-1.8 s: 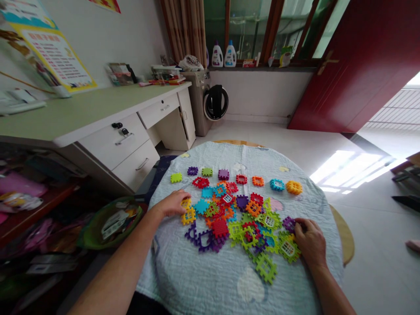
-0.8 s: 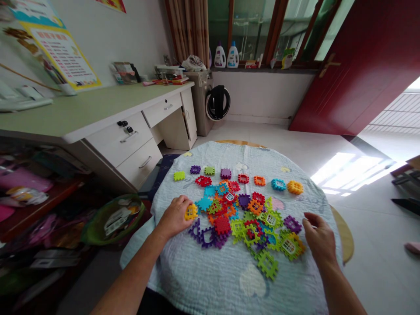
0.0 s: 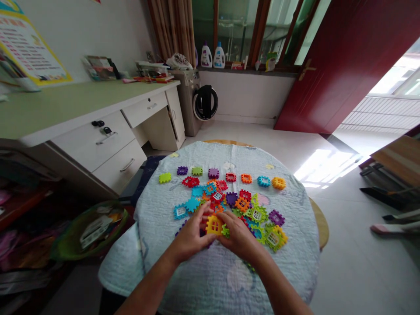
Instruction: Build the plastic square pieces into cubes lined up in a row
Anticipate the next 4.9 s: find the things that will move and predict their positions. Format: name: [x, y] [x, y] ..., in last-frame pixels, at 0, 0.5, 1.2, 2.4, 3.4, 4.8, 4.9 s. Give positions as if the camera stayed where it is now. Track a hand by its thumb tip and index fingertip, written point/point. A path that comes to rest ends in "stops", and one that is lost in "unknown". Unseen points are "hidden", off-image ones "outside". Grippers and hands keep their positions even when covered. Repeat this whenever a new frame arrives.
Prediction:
yellow square pieces: [214, 226] [220, 222] [268, 191] [277, 181] [280, 182] stops
pile of colorful square pieces: [231, 211] [231, 211] [231, 211] [231, 211] [231, 211] [226, 224] [226, 224]
left hand: [216, 233]/[212, 204] [222, 220]/[223, 218] [196, 206]/[194, 201] [187, 205]/[185, 202] [186, 205]/[186, 204] [218, 209]/[218, 203] [210, 199]/[211, 197]
right hand: [220, 237]/[213, 219] [221, 235]/[217, 213] [266, 197]/[262, 183] [279, 190]/[276, 179] [278, 219]/[276, 215] [238, 217]/[234, 209] [239, 216]/[237, 208]

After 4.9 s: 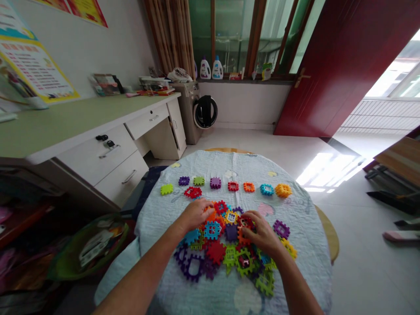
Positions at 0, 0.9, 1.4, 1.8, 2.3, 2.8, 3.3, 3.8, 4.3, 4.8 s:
green square pieces: [265, 283] [265, 283] [265, 283] [264, 276] [263, 268] [262, 261] [265, 259] [251, 265] stops
left hand: [212, 210]/[214, 208] [197, 219]/[206, 212] [207, 228]/[203, 205] [200, 224]/[198, 211] [192, 278]/[192, 230] [199, 247]/[190, 222] [202, 253]/[187, 223] [201, 250]/[194, 224] [198, 245]/[192, 224] [197, 246]/[192, 225]
right hand: [243, 228]/[240, 219] [252, 236]/[250, 224] [249, 231]/[247, 220] [243, 269]/[248, 229] [242, 261]/[242, 235] [254, 240]/[250, 228] [264, 244]/[265, 226] [255, 255]/[251, 241] [256, 260]/[250, 247] [263, 245]/[259, 235]

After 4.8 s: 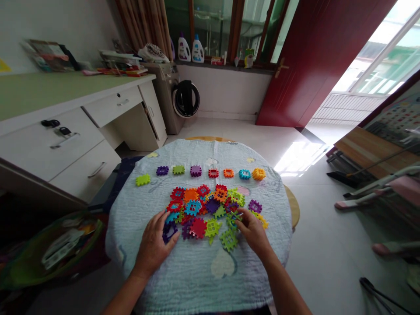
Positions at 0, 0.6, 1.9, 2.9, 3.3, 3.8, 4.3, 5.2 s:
green square pieces: [228, 240] [229, 240] [230, 241] [218, 240] [198, 233] [168, 223] [176, 224] [177, 168]
left hand: [176, 230]/[171, 212] [176, 230]/[170, 213] [176, 229]/[171, 213] [175, 228]/[166, 211] [164, 225]/[165, 213] [162, 229]/[159, 213] [175, 231]/[182, 207] [171, 175]/[175, 165]
right hand: [238, 222]/[236, 214] [236, 227]/[237, 212] [229, 246]/[231, 236] [225, 249]/[215, 232] [201, 242]/[194, 227] [169, 233]/[168, 217] [182, 233]/[172, 218] [264, 190]/[260, 189]

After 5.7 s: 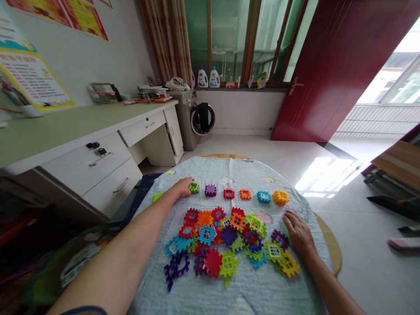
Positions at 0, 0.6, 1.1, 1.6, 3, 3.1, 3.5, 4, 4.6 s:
red square pieces: [192, 215] [192, 215] [192, 215] [192, 215] [185, 217] [186, 217] [183, 217] [184, 227] [183, 227]
left hand: [188, 194]/[195, 182] [193, 194]/[196, 185] [195, 194]/[197, 179] [185, 216]/[189, 211] [185, 222]/[189, 214] [185, 224]/[191, 212] [184, 227]/[190, 210] [180, 239]/[193, 224] [173, 238]/[190, 223]

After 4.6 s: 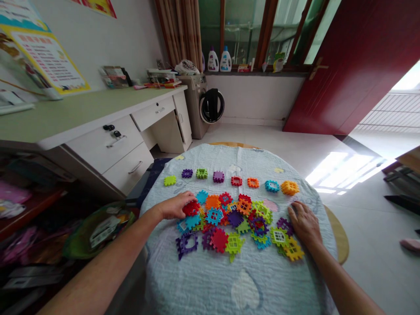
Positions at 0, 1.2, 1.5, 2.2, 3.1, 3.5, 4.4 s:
red square pieces: [192, 207] [220, 187] [241, 178] [239, 179] stops
left hand: [183, 216]/[198, 205] [220, 195]/[219, 186] [238, 187]/[236, 180] [235, 187]/[236, 179] [239, 188]/[245, 177] [257, 236]/[263, 218] [200, 233]/[201, 222]
right hand: [290, 208]/[291, 205] [289, 208]/[291, 205] [290, 208]/[290, 205] [289, 208]/[290, 204] [290, 208]/[290, 204] [290, 208]/[290, 204] [255, 225]/[258, 211]

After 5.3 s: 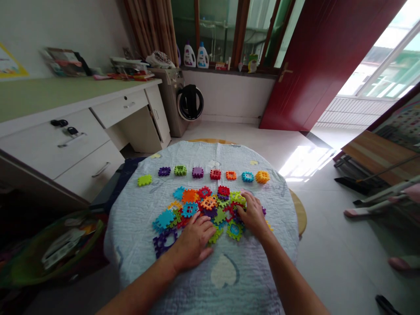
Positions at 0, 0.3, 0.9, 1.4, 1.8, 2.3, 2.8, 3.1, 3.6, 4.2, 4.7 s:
lime green window pieces: [238, 199] [235, 199] [235, 202] [202, 209] [197, 210] [197, 213] [204, 216] [205, 220] [206, 218] [203, 221] [206, 222]
left hand: [213, 252]/[219, 235] [209, 238]/[216, 233] [201, 205]/[202, 196] [185, 216]/[192, 209] [185, 215]/[192, 206] [202, 220]/[199, 200] [201, 226]/[202, 207] [201, 230]/[205, 210] [206, 226]/[206, 207] [198, 227]/[206, 211] [197, 225]/[209, 213]
right hand: [240, 206]/[239, 197] [237, 204]/[237, 203] [232, 206]/[235, 194] [198, 217]/[199, 200] [202, 216]/[193, 206] [198, 221]/[195, 206] [207, 228]/[198, 208] [206, 230]/[199, 209] [206, 229]/[199, 208] [202, 234]/[203, 207] [208, 222]/[205, 212]

